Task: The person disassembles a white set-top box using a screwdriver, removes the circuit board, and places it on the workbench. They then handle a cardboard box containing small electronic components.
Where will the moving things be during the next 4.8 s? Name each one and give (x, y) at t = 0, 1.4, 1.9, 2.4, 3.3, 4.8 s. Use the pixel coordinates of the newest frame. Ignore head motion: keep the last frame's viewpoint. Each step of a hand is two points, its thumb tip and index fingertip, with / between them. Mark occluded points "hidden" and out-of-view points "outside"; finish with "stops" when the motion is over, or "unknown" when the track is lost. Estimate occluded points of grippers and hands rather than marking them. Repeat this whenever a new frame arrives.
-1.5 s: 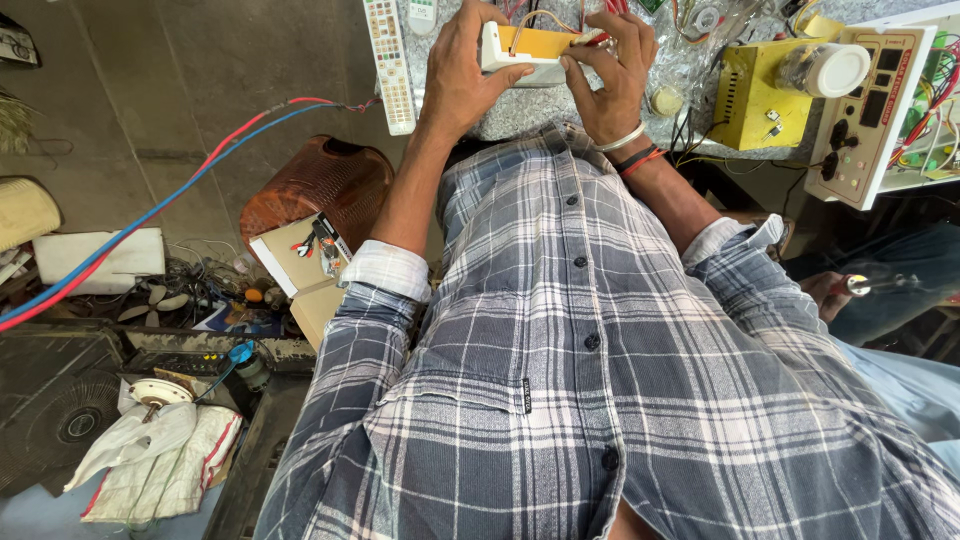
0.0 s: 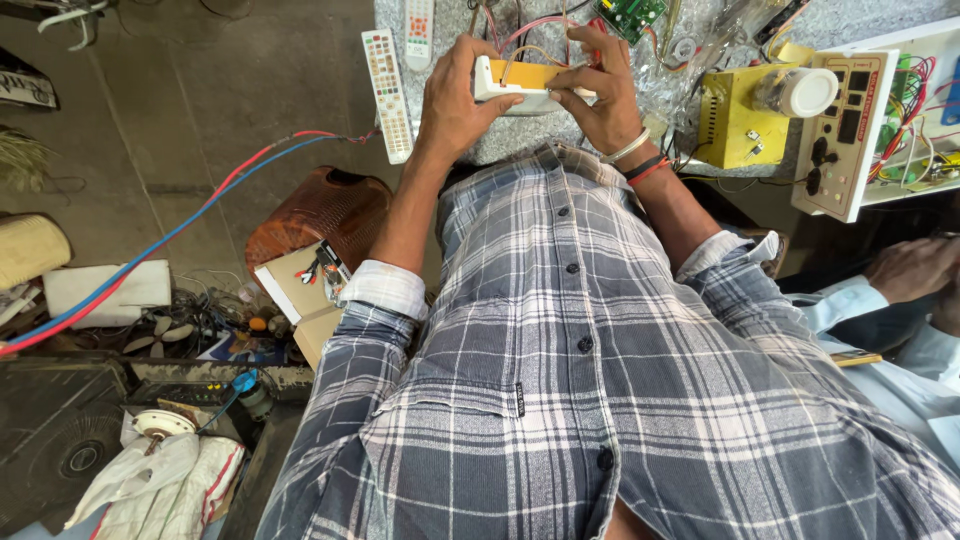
white set-top box: (528, 83) (532, 67) (533, 65) (530, 65) (537, 63) (517, 111)
red-handled screwdriver: (594, 42) outside (661, 1) outside outside outside
left hand: (521, 99)/(490, 54) (519, 78)/(482, 41) (526, 74)/(488, 36) (523, 75)/(486, 39) (528, 79)/(491, 36) (489, 76)/(472, 69)
right hand: (552, 99)/(552, 82) (592, 30)/outside (592, 32)/outside (581, 32)/(605, 3) (584, 31)/(595, 18) (547, 43)/(561, 52)

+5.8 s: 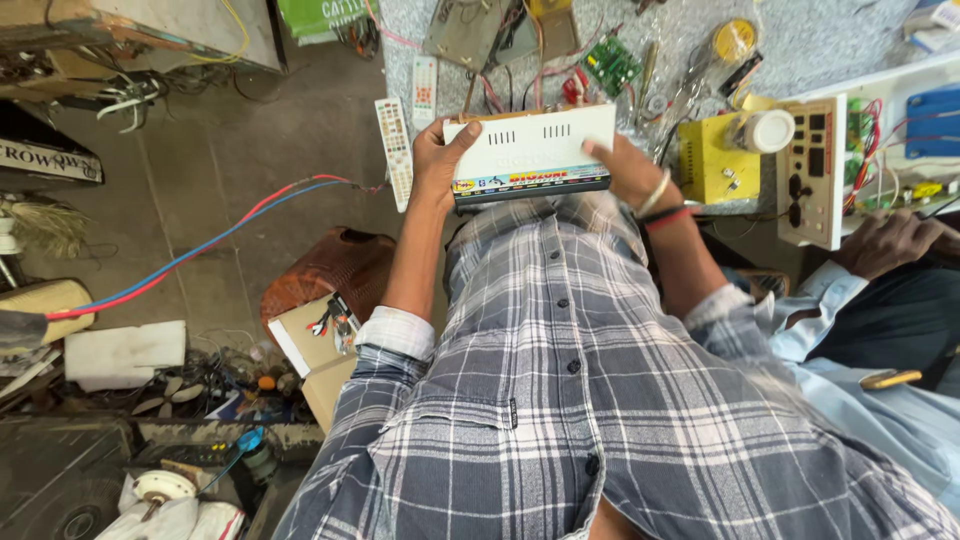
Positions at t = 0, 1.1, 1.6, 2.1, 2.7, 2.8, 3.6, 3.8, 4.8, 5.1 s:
white set-top box: (531, 153) (644, 47) (600, 124) (629, 89) (618, 67) (589, 118) (591, 145) (612, 58) outside outside
left hand: (480, 122)/(476, 114) (557, 53)/(546, 63) (521, 42)/(511, 38) (549, 122)/(529, 113) (558, 136)/(535, 136) (554, 141)/(525, 135) (519, 45)/(524, 38) (539, 78)/(545, 62) (500, 131)/(512, 131) (508, 129)/(520, 130)
right hand: (577, 135)/(571, 124) (776, 63)/(755, 21) (694, 107)/(700, 48) (669, 107)/(682, 61) (676, 81)/(685, 49) (643, 123)/(646, 84) (691, 110)/(665, 79) (711, 82)/(675, 52) outside outside

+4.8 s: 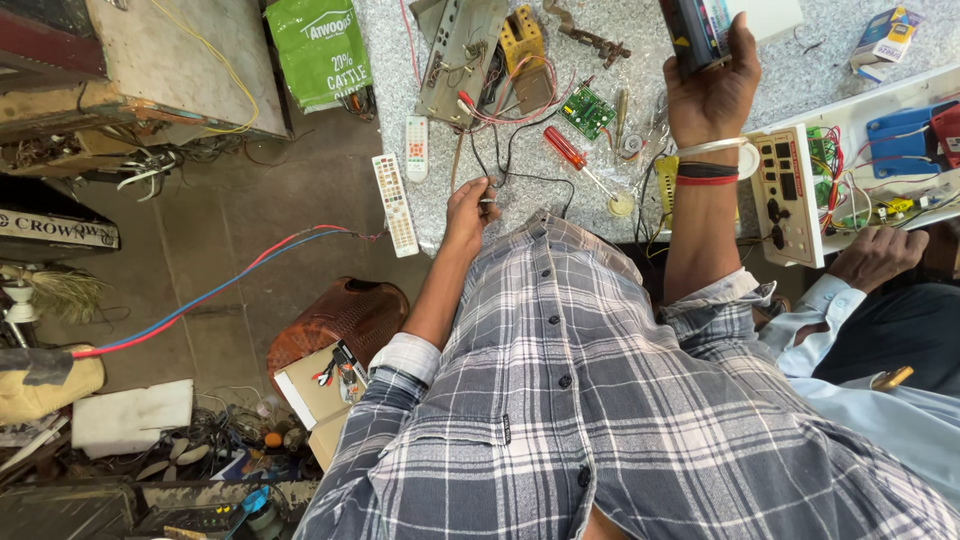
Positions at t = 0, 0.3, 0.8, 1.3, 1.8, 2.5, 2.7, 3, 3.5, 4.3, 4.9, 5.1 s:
white set-top box: (723, 24) (702, 35) (715, 44) hidden hidden hidden hidden hidden hidden hidden hidden hidden
green circuit board with wires: (586, 111) (586, 111) (586, 111) (586, 111) (602, 99) (464, 197) (443, 217) (407, 227) (439, 189) (477, 128) stops
rusty metal wire cutter: (591, 39) (591, 39) (591, 39) (591, 39) (591, 39) (591, 7) (592, 2) outside (625, 91) stops
left hand: (487, 169)/(498, 170) (495, 168)/(506, 168) (496, 172)/(508, 173) (496, 171)/(506, 172) (488, 179)/(499, 180) (466, 159)/(470, 161) (434, 182)/(442, 181) (405, 198)/(412, 193) (463, 163)/(464, 156) (435, 108)/(499, 91) (435, 108)/(491, 78) (445, 111)/(503, 78)
right hand: (754, 11)/(726, 8) (730, 26)/(709, 28) (748, 24)/(721, 20) (591, 54)/(606, 26) (586, 100)/(611, 70) unknown

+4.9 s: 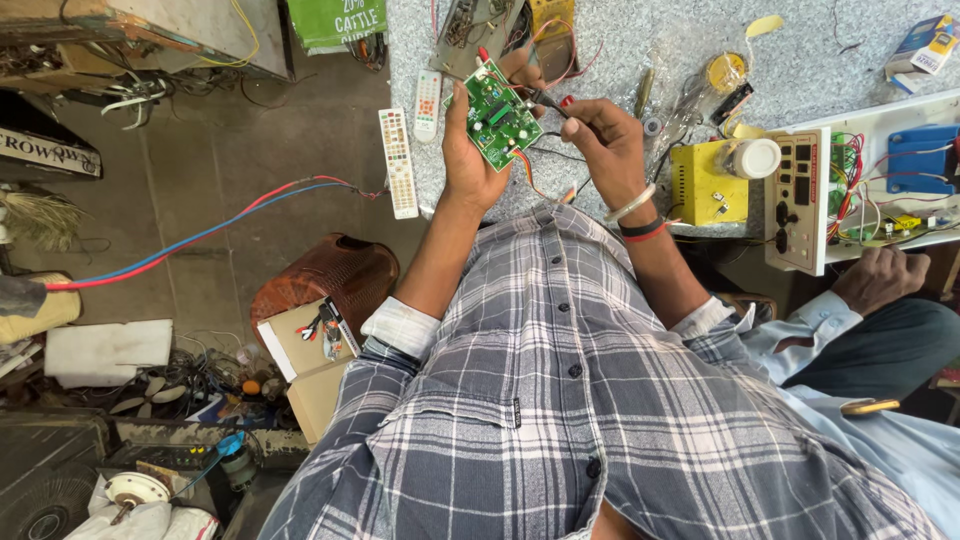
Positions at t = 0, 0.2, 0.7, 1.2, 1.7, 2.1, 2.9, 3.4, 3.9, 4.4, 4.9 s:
green circuit board with wires: (499, 117) (504, 120) (530, 118) (576, 141) (568, 143) (563, 151) (580, 130) (582, 126) (550, 114) (484, 80) (546, 85)
left hand: (456, 87)/(517, 62) (466, 92)/(529, 63) (501, 132)/(527, 49) (553, 161)/(541, 94) (546, 152)/(545, 115) (528, 153)/(544, 115) (560, 133)/(561, 113) (547, 118)/(515, 91) (541, 102)/(538, 75) (494, 75)/outside (537, 86)/(499, 14)
right hand: (568, 127)/(566, 115) (553, 139)/(554, 117) (541, 194)/(561, 85) (579, 178)/(627, 107) (574, 174)/(621, 106) (569, 176)/(609, 120) (576, 169)/(618, 104) (587, 166)/(610, 89) (577, 155)/(581, 72) (580, 173)/(567, 157) (542, 134)/(526, 145)

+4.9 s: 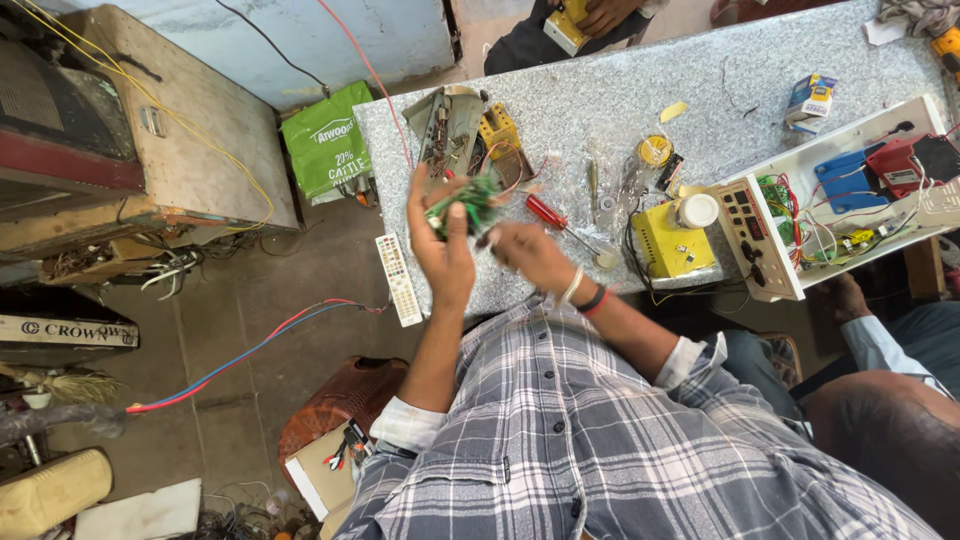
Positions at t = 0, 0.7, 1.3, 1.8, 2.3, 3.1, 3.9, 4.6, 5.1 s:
green circuit board with wires: (465, 206) (436, 213) (415, 216) (423, 211) (435, 219) (508, 252) (681, 288) (614, 443) (656, 456)
left hand: (463, 207)/(428, 168) (412, 210)/(396, 176) (415, 210)/(395, 184) (421, 209)/(397, 185) (426, 219)/(406, 195) (500, 231)/(479, 202) (564, 302)/(550, 273) (521, 328)/(511, 279) (526, 333)/(515, 286)
right hand: (489, 235)/(480, 246) (484, 253)/(481, 266) (492, 283)/(483, 273) (476, 277)/(473, 272) (471, 272)/(463, 269) (501, 265)/(495, 233) (702, 292)/(690, 280) (627, 454)/(626, 444) (669, 468)/(667, 453)

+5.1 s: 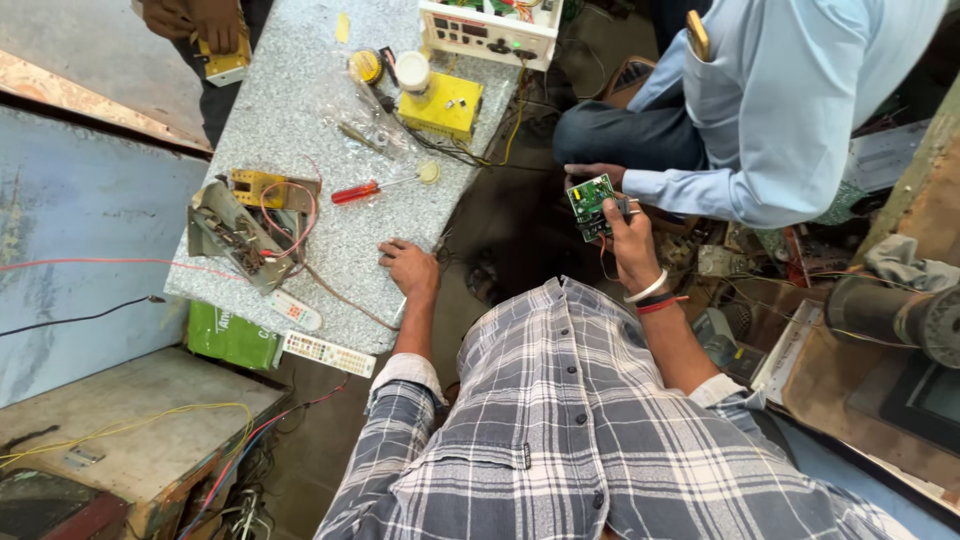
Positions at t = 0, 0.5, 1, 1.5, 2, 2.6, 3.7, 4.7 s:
green circuit board with wires: (595, 207) (703, 256) (787, 341) outside outside outside outside outside
left hand: (433, 248)/(380, 230) (478, 237)/(448, 244) (669, 282)/(661, 263) (802, 292)/(797, 281) (910, 195)/(908, 192) (929, 105)/(931, 99) outside outside
right hand: (608, 202)/(603, 196) (653, 264)/(672, 254) (679, 316)/(697, 313) (838, 339)/(843, 339) (842, 288)/(838, 290) outside outside outside/(880, 19)

